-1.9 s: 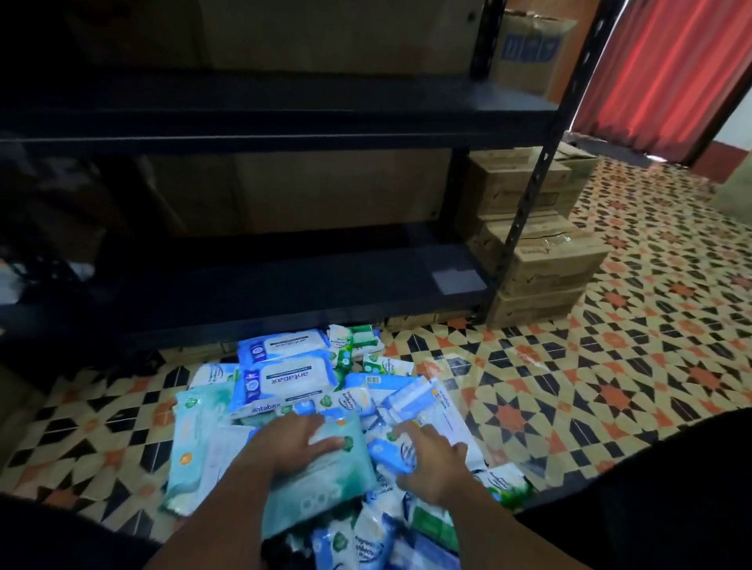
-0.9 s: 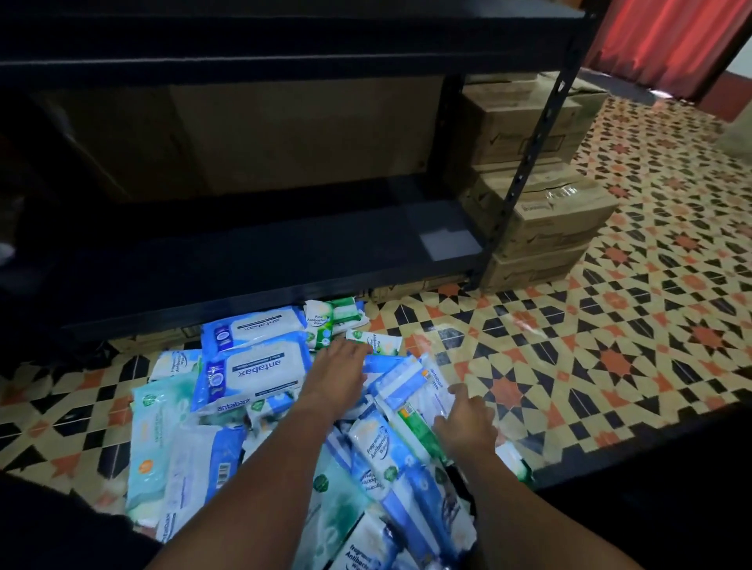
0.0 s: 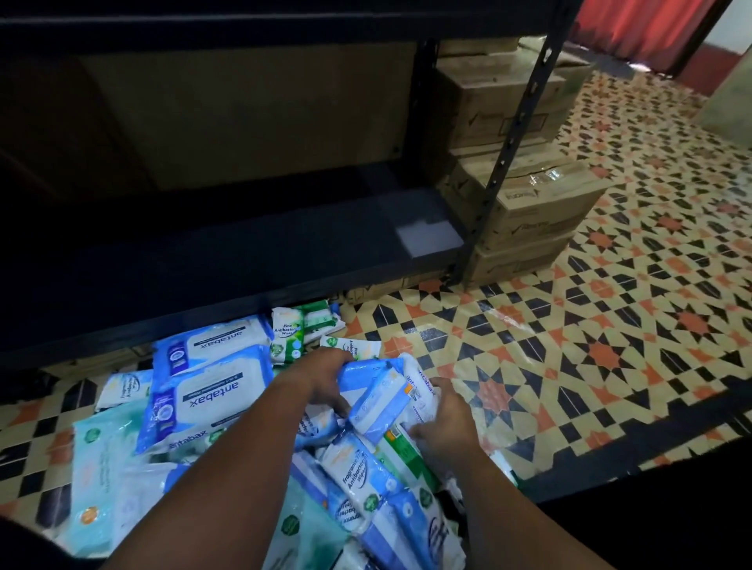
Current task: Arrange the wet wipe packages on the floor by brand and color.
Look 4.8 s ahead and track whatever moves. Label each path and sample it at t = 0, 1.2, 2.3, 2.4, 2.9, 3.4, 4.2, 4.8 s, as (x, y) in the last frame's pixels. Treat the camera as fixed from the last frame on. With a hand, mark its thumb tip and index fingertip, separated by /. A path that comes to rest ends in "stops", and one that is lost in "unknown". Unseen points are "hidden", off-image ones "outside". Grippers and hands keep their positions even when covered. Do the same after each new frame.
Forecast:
large blue Antabax wipes pack: (362, 378) (393, 325) (387, 328) (387, 326) (392, 316) (386, 323) stops
large blue Antabax wipes pack: (418, 397) (489, 333) (478, 329) (476, 328) (482, 312) (472, 308) (465, 305) (465, 305)
left hand: (349, 417)/(351, 370) (375, 386)/(394, 338) (392, 371)/(394, 339) (402, 361)/(396, 334) (416, 340)/(395, 302) (408, 344)/(386, 309) (411, 343)/(391, 302) (413, 349)/(397, 298)
right hand: (411, 433)/(427, 390) (491, 313)/(520, 292) (491, 333)/(472, 313) (491, 337)/(471, 313) (476, 321)/(472, 299) (460, 302)/(465, 289) (451, 330)/(443, 286) (449, 331)/(440, 290)

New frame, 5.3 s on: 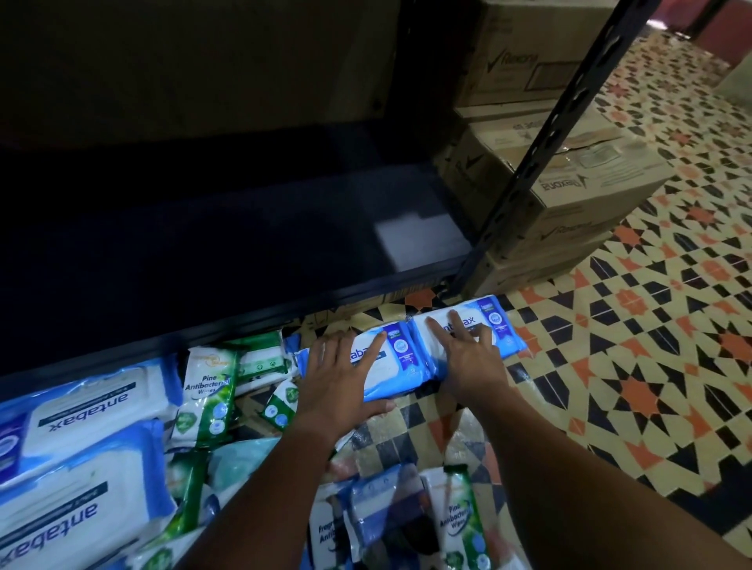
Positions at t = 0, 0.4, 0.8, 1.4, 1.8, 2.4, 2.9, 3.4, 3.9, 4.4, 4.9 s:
large blue Antabax wipes pack: (85, 411) (85, 411) (85, 411) (85, 411) (96, 408) (88, 416) outside outside outside (82, 487) (335, 383)
large blue Antabax wipes pack: (71, 499) (71, 499) (71, 499) (71, 499) (62, 519) (71, 548) (106, 518) (170, 532) (180, 523) (280, 479) (503, 391)
left hand: (395, 401)/(377, 330) (354, 415)/(352, 357) (260, 469)/(275, 441) outside/(61, 445) (36, 458)/(17, 414) (65, 474)/(53, 405) outside outside outside/(46, 486) outside/(47, 422) (351, 441)/(320, 343)
right hand: (447, 375)/(433, 313) (440, 424)/(416, 352) (379, 522)/(343, 481) (242, 508)/(242, 460) outside/(62, 455) outside/(63, 477) outside/(130, 455) (197, 482)/(141, 419) (234, 502)/(87, 556) (289, 532)/(230, 422) (477, 427)/(466, 335)

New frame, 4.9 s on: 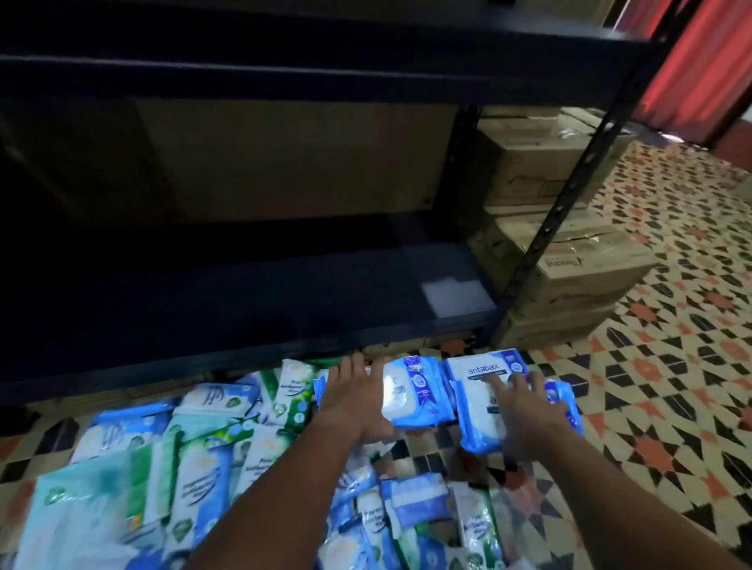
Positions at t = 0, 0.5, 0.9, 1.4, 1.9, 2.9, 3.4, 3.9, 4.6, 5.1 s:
large blue Antabax wipes pack: (388, 394) (406, 379) (408, 384) stops
large blue Antabax wipes pack: (517, 414) (501, 380) (498, 377) (500, 375) (495, 366) stops
small blue and white wipes pack: hidden hidden hidden hidden (338, 478) (360, 472) (406, 505) (421, 513) (457, 501) (429, 502)
left hand: (398, 434)/(380, 361) (428, 413)/(405, 350) (417, 423)/(409, 352) (419, 423)/(413, 350) (322, 431)/(320, 396) (223, 501)/(255, 421) outside/(379, 563) outside outside/(257, 491) outside/(242, 510)
right hand: (496, 440)/(489, 368) (485, 399)/(477, 348) (480, 403)/(472, 345) (472, 404)/(468, 336) (398, 413)/(383, 372) (366, 507)/(369, 444) (413, 545)/(422, 479) outside/(424, 486) (445, 546)/(475, 481) (421, 542)/(448, 481)

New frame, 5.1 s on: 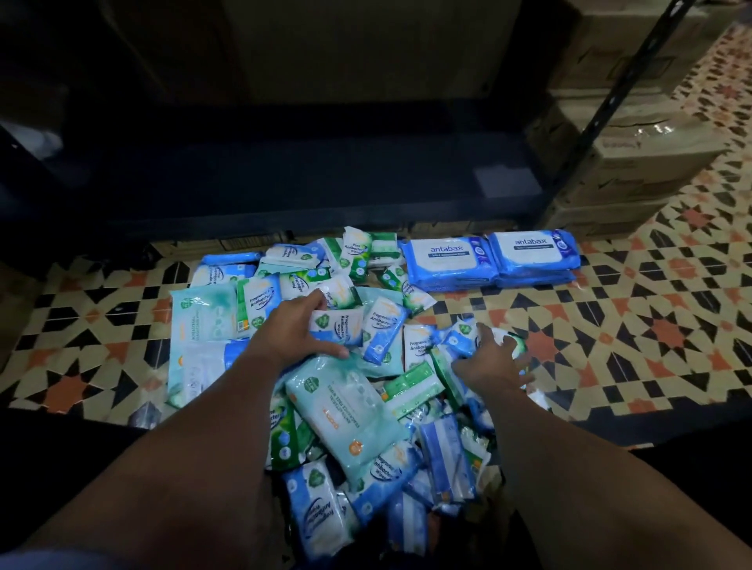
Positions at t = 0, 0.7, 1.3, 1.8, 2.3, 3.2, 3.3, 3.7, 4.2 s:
large blue Antabax wipes pack: (211, 367) (211, 367) (211, 367) (178, 390) (234, 314) (470, 284) (466, 286) (469, 269) (510, 242)
small blue and white wipes pack: (462, 338) (484, 334) stops
small blue and white wipes pack: (336, 326) (214, 259) (230, 276) stops
left hand: (350, 357)/(324, 315) (232, 269)/(197, 271) (181, 327)/(200, 306) (195, 330)/(207, 309) (218, 273)/(217, 255) (444, 345)/(433, 277) (445, 346)/(432, 280) (444, 343)/(433, 282) (445, 306)/(432, 263)
right hand: (454, 362)/(480, 326) (340, 317)/(332, 286) (209, 384)/(170, 392) (209, 399)/(203, 401) (305, 291)/(265, 285) (490, 316)/(484, 274) (469, 323)/(473, 269) (457, 306)/(486, 264) (489, 223)/(555, 228)

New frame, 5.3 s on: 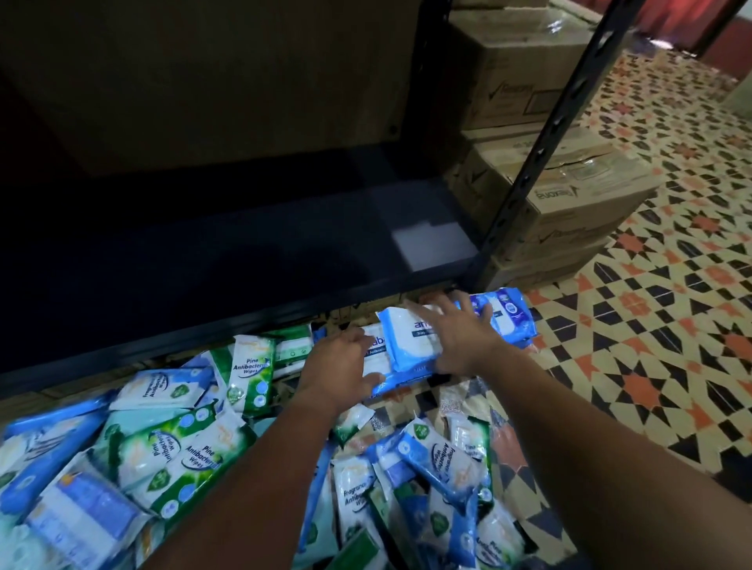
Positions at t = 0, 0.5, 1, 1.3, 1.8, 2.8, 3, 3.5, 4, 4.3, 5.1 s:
small blue and white wipes pack: (441, 460) (441, 460) (441, 460) (441, 460) (441, 460) (430, 470) (434, 492) (498, 448) (524, 427) (559, 411) (524, 388)
small blue and white wipes pack: (391, 458) (391, 458) (391, 458) (391, 458) (391, 458) (406, 488) (407, 507) (427, 464) (450, 441) (486, 432) (495, 396)
left hand: (383, 372)/(373, 334) (393, 340)/(369, 305) (394, 337)/(339, 325) (396, 344)/(337, 328) (394, 341)/(334, 326) (430, 510)/(405, 447) (435, 531)/(405, 470) (410, 434)/(396, 468) (444, 456)/(438, 455) (483, 457)/(457, 414) (504, 417)/(473, 375)
right hand: (431, 363)/(410, 297) (471, 320)/(490, 308) (493, 301)/(517, 293) (475, 313)/(498, 303) (481, 303)/(495, 298) (418, 520)/(447, 469) (423, 550)/(446, 498) (475, 484)/(501, 459) (526, 447)/(547, 435) (569, 409)/(587, 404) (531, 378)/(542, 368)

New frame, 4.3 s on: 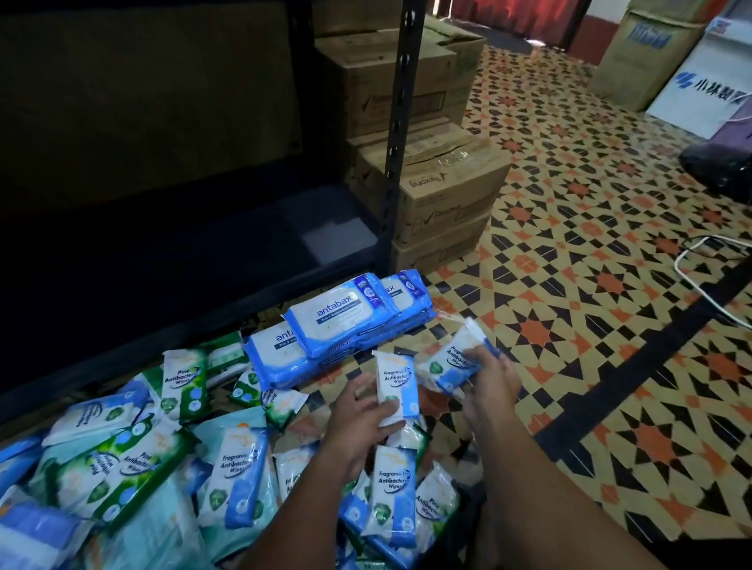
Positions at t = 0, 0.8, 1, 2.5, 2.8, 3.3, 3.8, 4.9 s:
small blue and white wipes pack: (456, 357) (438, 349) (439, 345) (444, 341) stops
small blue and white wipes pack: (397, 387) (410, 359) stops
small green pine wipes pack: (408, 438) (408, 438) (408, 438) (414, 434) (353, 413) (49, 517) outside outside
small green pine wipes pack: (434, 503) (434, 503) (434, 503) (435, 485) (403, 443) (169, 470) (87, 564) outside
small blue and white wipes pack: (35, 535) (35, 535) (35, 535) (35, 535) (35, 535) (35, 535) (35, 535) (35, 466)
left hand: (396, 407)/(375, 379) (419, 374)/(392, 346) (416, 382)/(402, 348) (416, 431)/(411, 417) (361, 384)/(356, 379) (31, 471)/(16, 471) outside outside
right hand: (460, 353)/(477, 347) (441, 339)/(451, 329) (433, 350)/(448, 333) (430, 481)/(447, 455) (412, 429)/(410, 412) (158, 446)/(155, 417) (54, 534)/(47, 510) outside/(9, 433)

